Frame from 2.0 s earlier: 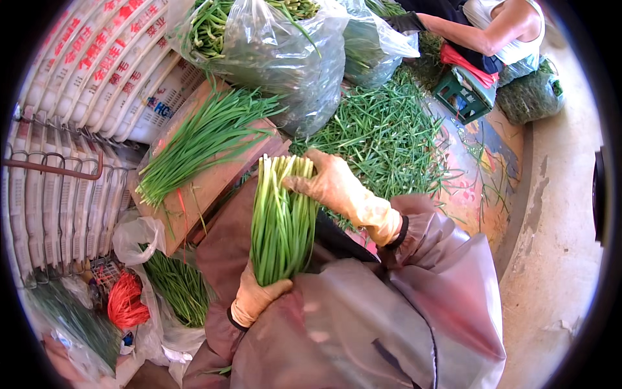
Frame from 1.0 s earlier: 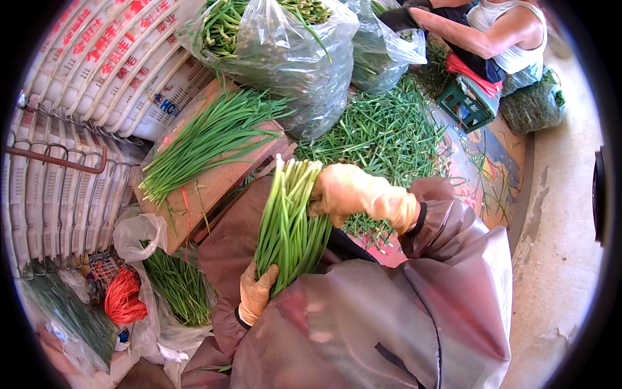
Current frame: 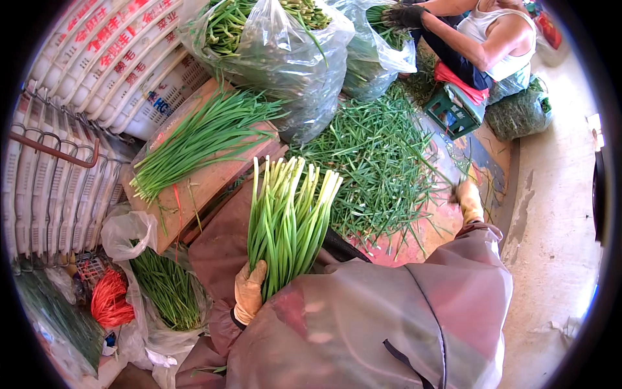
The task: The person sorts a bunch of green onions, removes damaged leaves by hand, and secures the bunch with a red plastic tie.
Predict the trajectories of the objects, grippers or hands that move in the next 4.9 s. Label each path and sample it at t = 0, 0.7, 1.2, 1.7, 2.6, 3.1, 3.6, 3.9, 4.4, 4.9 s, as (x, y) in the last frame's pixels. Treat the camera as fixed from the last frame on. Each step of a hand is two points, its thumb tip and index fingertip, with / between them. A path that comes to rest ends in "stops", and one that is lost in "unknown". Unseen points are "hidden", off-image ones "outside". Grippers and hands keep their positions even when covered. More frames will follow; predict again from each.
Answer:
bunch of cleaned green onions: (288, 224) (273, 225) (271, 225) (271, 224) (268, 224) (265, 225) (269, 212) (263, 176) (277, 193) (270, 216)
single green onion stalk: hidden hidden hidden hidden (319, 199) (361, 175) hidden hidden hidden hidden
left hand: (260, 262)/(269, 254) (244, 261)/(254, 254) (243, 261)/(254, 252) (243, 263)/(253, 257) (252, 270)/(248, 260) (246, 272)/(245, 259) (279, 275)/(245, 234) (260, 254)/(219, 201) (255, 271)/(273, 229) (265, 279)/(266, 247)
right hand: (449, 186)/(452, 192) (322, 205)/(321, 212) (335, 171)/(333, 187) (318, 189)/(317, 198) (313, 208)/(315, 216) (388, 148)/(382, 157) (280, 265)/(257, 219) (249, 228)/(231, 201) (294, 239)/(245, 214) (291, 209)/(275, 202)

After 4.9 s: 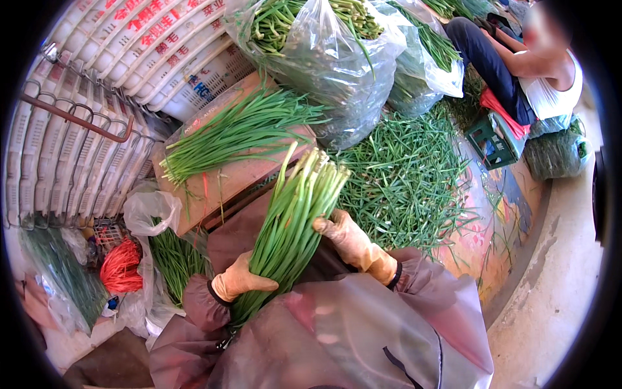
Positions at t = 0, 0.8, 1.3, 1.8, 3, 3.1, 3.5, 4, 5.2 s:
bunch of cleaned green onions: (294, 224) (273, 226) (280, 222) (291, 223) (308, 224) (307, 223) (299, 225) (296, 227) (302, 226)
left hand: (276, 284)/(284, 252) (255, 279)/(286, 257) (270, 287)/(290, 258) (284, 286)/(281, 262) (291, 289)/(291, 265) (291, 288)/(291, 263) (292, 287)/(285, 259) (279, 276)/(282, 255) (287, 282)/(280, 258)
right hand: (315, 223)/(300, 211) (298, 249)/(298, 245) (406, 206)/(409, 199) (319, 201)/(318, 203) (427, 181)/(427, 176) (437, 176)/(438, 162) (314, 208)/(321, 205) (312, 199)/(315, 202) (327, 208)/(321, 194)

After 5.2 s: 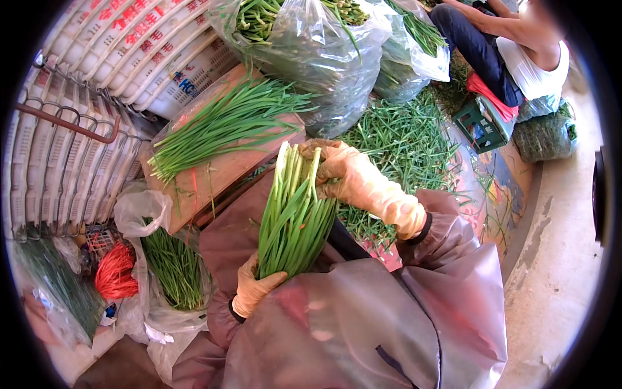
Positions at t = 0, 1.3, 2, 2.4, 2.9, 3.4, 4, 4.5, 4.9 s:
bunch of cleaned green onions: (294, 214) (289, 214) (281, 214) (283, 213) (277, 214) (288, 215) (301, 215) (297, 215) (285, 215)
left hand: (283, 273)/(274, 249) (265, 268)/(272, 250) (260, 269)/(267, 250) (262, 267)/(268, 250) (257, 266)/(265, 252) (264, 271)/(271, 253) (274, 266)/(278, 251) (266, 266)/(275, 253) (259, 269)/(267, 253)
right hand: (319, 193)/(312, 179) (332, 214)/(323, 196) (307, 219)/(308, 221) (297, 250)/(306, 253) (345, 235)/(333, 231) (314, 203)/(299, 184) (328, 178)/(332, 179) (395, 163)/(396, 143) (307, 190)/(322, 170)

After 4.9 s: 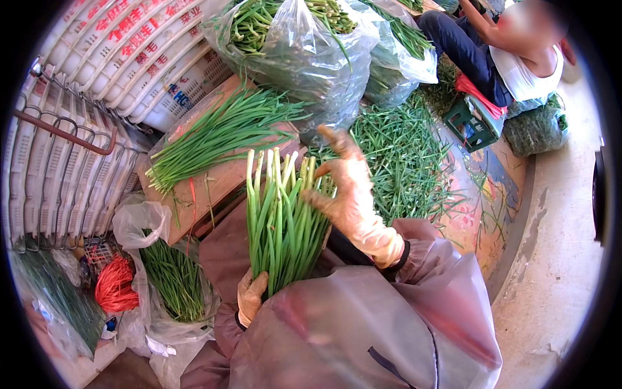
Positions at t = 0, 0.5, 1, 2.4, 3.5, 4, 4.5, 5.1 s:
left hand: (262, 275)/(270, 259) (264, 273)/(272, 257) (262, 272)/(270, 257) (260, 276)/(267, 260) (262, 273)/(266, 257) (247, 277)/(249, 265) (253, 272)/(261, 257) (265, 278)/(270, 256)
right hand: (307, 195)/(321, 175) (310, 208)/(312, 190) (319, 213)/(324, 205) (325, 187)/(337, 176) (344, 222)/(349, 217) (393, 167)/(403, 163) (383, 174)/(377, 179) (304, 187)/(296, 178)

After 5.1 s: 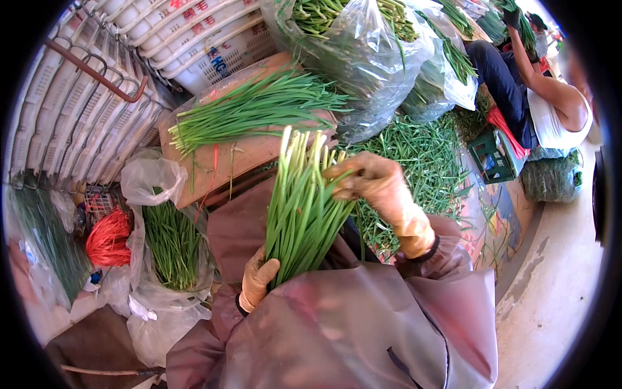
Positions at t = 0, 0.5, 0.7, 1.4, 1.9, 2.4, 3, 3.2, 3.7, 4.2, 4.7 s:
bunch of cleaned green onions: (304, 209) (324, 211) (314, 211) (325, 213) (324, 221) (322, 223) (319, 212) (301, 216) (303, 210) (251, 217) (247, 204)
left hand: (278, 263)/(285, 241) (304, 265)/(295, 239) (298, 267)/(287, 238) (303, 267)/(294, 239) (305, 269)/(298, 239) (306, 265)/(299, 239) (289, 255)/(296, 242) (280, 255)/(289, 242) (279, 262)/(281, 242) (242, 270)/(262, 243) (234, 274)/(264, 235)
right hand: (342, 179)/(335, 167) (441, 172)/(443, 160) (338, 181)/(337, 178) (364, 199)/(355, 142) (328, 200)/(312, 182) (327, 183)/(324, 178) (371, 195)/(363, 168) (329, 217)/(321, 197) (341, 201)/(309, 195) (285, 209)/(278, 202) (378, 140)/(376, 128)

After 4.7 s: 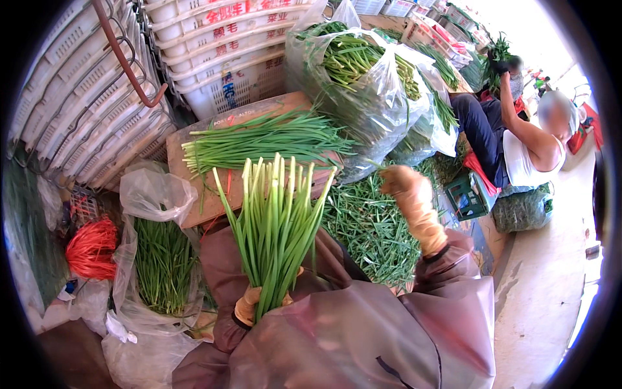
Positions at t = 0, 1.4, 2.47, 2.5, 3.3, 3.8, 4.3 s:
bunch of cleaned green onions: (274, 229) (290, 144) (237, 147) (237, 146) (240, 133) stops
left hand: (259, 293)/(284, 259) (307, 208)/(271, 169) (203, 208)/(191, 199) (200, 209)/(186, 202) (271, 255)/(274, 246) (191, 287)/(193, 288) (197, 292)/(196, 293)
right hand: (386, 181)/(385, 172) (285, 189)/(283, 155) (246, 164)/(228, 120) (245, 164)/(227, 120) (239, 196)/(220, 182) (173, 285)/(151, 280) (172, 281)/(168, 284)

